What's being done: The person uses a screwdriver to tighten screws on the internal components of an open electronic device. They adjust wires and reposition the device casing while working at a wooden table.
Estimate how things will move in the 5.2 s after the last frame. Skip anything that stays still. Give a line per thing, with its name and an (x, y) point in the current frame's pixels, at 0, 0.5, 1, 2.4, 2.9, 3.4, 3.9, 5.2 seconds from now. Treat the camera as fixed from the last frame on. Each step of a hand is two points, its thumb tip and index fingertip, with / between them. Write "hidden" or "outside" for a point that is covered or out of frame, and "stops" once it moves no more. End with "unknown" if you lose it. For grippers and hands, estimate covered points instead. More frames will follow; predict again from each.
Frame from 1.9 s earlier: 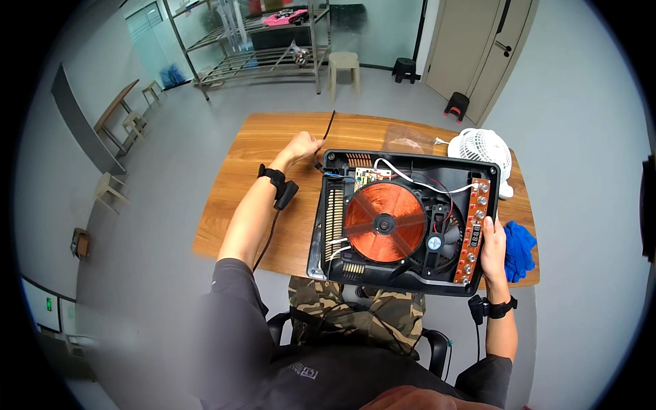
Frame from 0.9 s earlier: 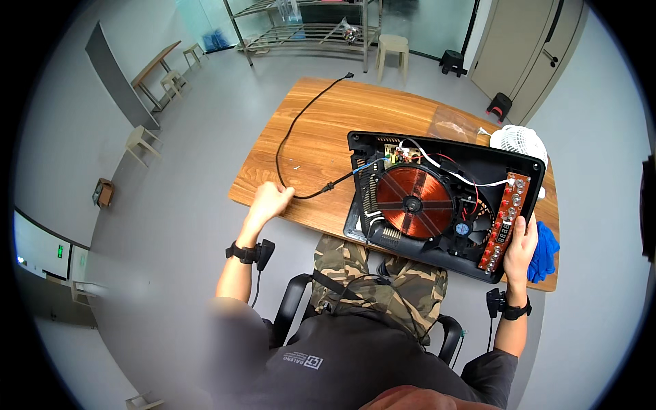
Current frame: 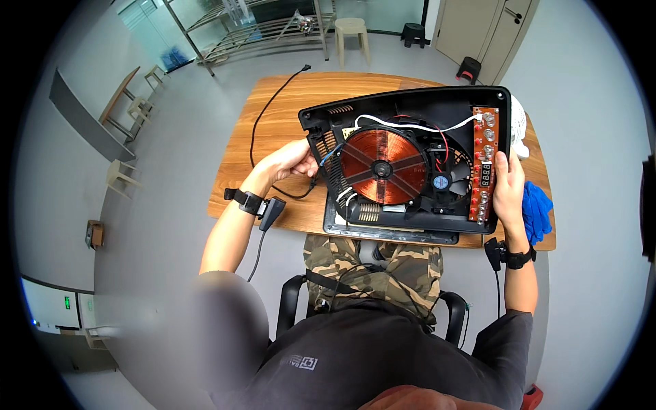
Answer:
open black induction cooker base with copper coil: (408, 164) (418, 163) (415, 166) (419, 169) (417, 172) (420, 179) (423, 192) (411, 196)
black power cord: (253, 135) (252, 131) (256, 126) (258, 127) (259, 126) (266, 122) (273, 120) (270, 132)
left hand: (318, 131)/(320, 162) (323, 160)/(327, 164) (319, 139)/(316, 137) (321, 153)/(320, 149) (321, 161)/(322, 155) (325, 168)/(323, 162) (328, 182)/(330, 174) (331, 146)/(329, 155)
right hand: (500, 151)/(488, 146) (506, 158)/(496, 150) (505, 164)/(495, 154) (510, 169)/(497, 167) (510, 173)/(499, 169) (511, 181)/(501, 177) (516, 189)/(504, 184) (485, 174)/(471, 183)

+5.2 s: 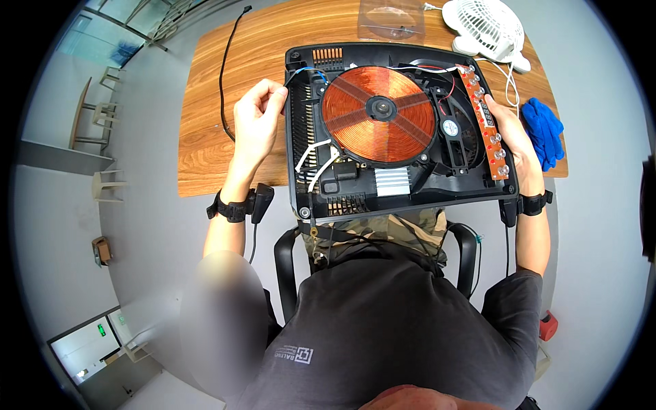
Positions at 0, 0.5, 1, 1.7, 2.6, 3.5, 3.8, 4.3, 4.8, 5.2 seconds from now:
open black induction cooker base with copper coil: (398, 128) (395, 130) (388, 133) (383, 132) (386, 137) (386, 150) (389, 153) (393, 160) (397, 166) (398, 169)
black power cord: (221, 90) (215, 95) (207, 97) (200, 94) stops
left hand: (284, 89)/(285, 99) (293, 98)/(289, 107) (297, 109)/(292, 115) (300, 148)/(295, 134) (337, 203)/(330, 203) (339, 198)/(333, 194) stops
right hand: (486, 94)/(470, 104) (479, 97)/(465, 109) (469, 102)/(456, 115) (468, 98)/(474, 98) (364, 91)/(366, 91) (382, 98)/(374, 93) (381, 96)/(371, 96) (383, 99)/(381, 100) stops

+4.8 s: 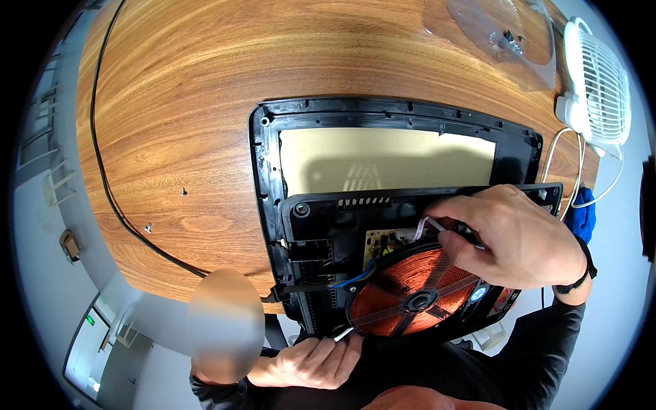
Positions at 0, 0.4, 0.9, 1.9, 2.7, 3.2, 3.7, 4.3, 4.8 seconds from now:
open black induction cooker base with copper coil: (418, 270) (419, 270) (418, 271) (417, 268) (431, 240) (427, 256) (428, 266) stops
stars-and-stripes screwdriver: (556, 249) (556, 249) (556, 249) (556, 249) (556, 249) (556, 249) (556, 249) (556, 249) (530, 211)
left hand: (345, 340)/(348, 334) (346, 340)/(349, 334) (347, 340)/(348, 335) (347, 340)/(346, 335) (354, 345)/(342, 348) (185, 291)/(178, 289) (141, 244)/(138, 243) (128, 203)/(126, 203) (127, 237)/(125, 240)
right hand: (446, 239)/(438, 219) (450, 235)/(445, 223) (451, 237)/(449, 228) (453, 233)/(448, 224) (503, 199)/(508, 212) (422, 227)/(455, 217) (213, 224)/(222, 202) (609, 155)/(604, 147) (536, 215)/(539, 215)

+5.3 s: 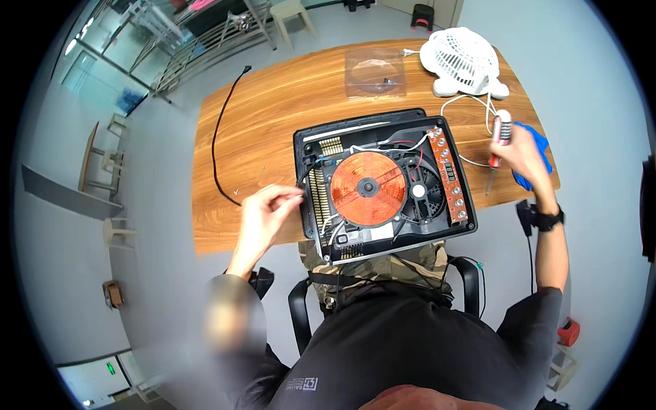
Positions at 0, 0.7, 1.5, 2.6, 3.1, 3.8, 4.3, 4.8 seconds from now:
open black induction cooker base with copper coil: (387, 189) (387, 189) (387, 189) (387, 189) (387, 189) (387, 189) (379, 197) (381, 203)
stars-and-stripes screwdriver: (498, 141) (409, 175) (385, 162) (301, 99) (303, 105) (308, 91) stops
left hand: (296, 201)/(297, 192) (363, 211)/(359, 206) (358, 205)/(353, 201) (336, 151)/(329, 150) (338, 156)/(331, 154) (333, 158)/(335, 154) (317, 185)/(319, 171) (327, 184)/(332, 177)
right hand: (492, 143)/(499, 145) (400, 179)/(406, 155) (377, 178)/(382, 150) (324, 127)/(323, 102) (334, 129)/(324, 106) (333, 118)/(329, 94) (343, 119)/(341, 91) (351, 128)/(342, 99)

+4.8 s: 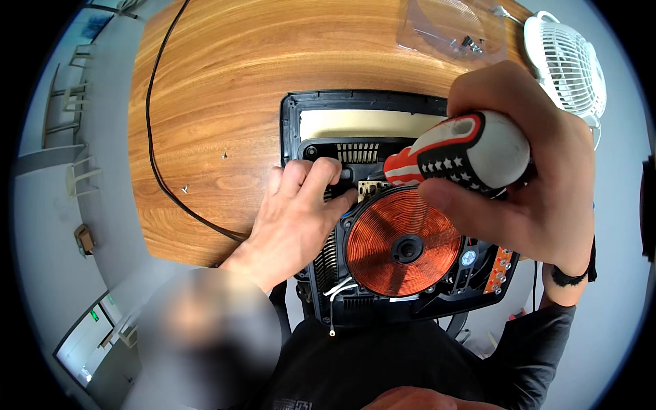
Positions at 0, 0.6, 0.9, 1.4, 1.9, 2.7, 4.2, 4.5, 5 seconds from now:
stars-and-stripes screwdriver: (449, 156) (445, 168) (443, 170) (429, 202) (426, 219) (422, 213) (406, 185) (421, 177) (421, 171)
left hand: (339, 212)/(348, 197) (340, 206)/(351, 192) (340, 207)/(351, 192) (339, 207)/(353, 189) (340, 208)/(353, 193) (339, 210)/(359, 190) (385, 204)/(382, 168) (386, 205)/(378, 171) (384, 198)/(384, 161)
right hand: (443, 186)/(456, 110) (443, 203)/(453, 125) (423, 205)/(443, 131) (419, 237)/(429, 161) (413, 259)/(430, 192) (408, 255)/(429, 187) (414, 235)/(406, 157) (415, 216)/(421, 138) (412, 212)/(423, 140)

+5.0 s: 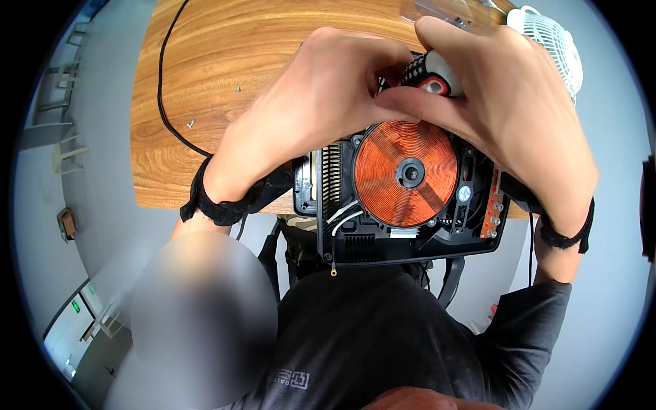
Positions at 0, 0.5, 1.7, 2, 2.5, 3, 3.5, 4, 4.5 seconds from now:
stars-and-stripes screwdriver: (428, 77) (420, 81) (420, 79) (414, 77) (419, 76) (402, 77) (424, 72) (436, 87) (430, 87)
left hand: (398, 102)/(397, 74) (405, 111)/(402, 74) (397, 101)/(392, 76) (405, 110)/(394, 78) (408, 109)/(405, 73) (394, 114)/(392, 80) (396, 108)/(405, 82) (360, 111)/(377, 95) (369, 114)/(373, 101)
right hand: (423, 107)/(430, 52) (402, 98)/(416, 53) (419, 90)/(435, 50) (414, 105)/(422, 69) (413, 96)/(438, 67) (397, 105)/(422, 65) (406, 97)/(453, 63) (440, 105)/(460, 71) (452, 101)/(447, 60)

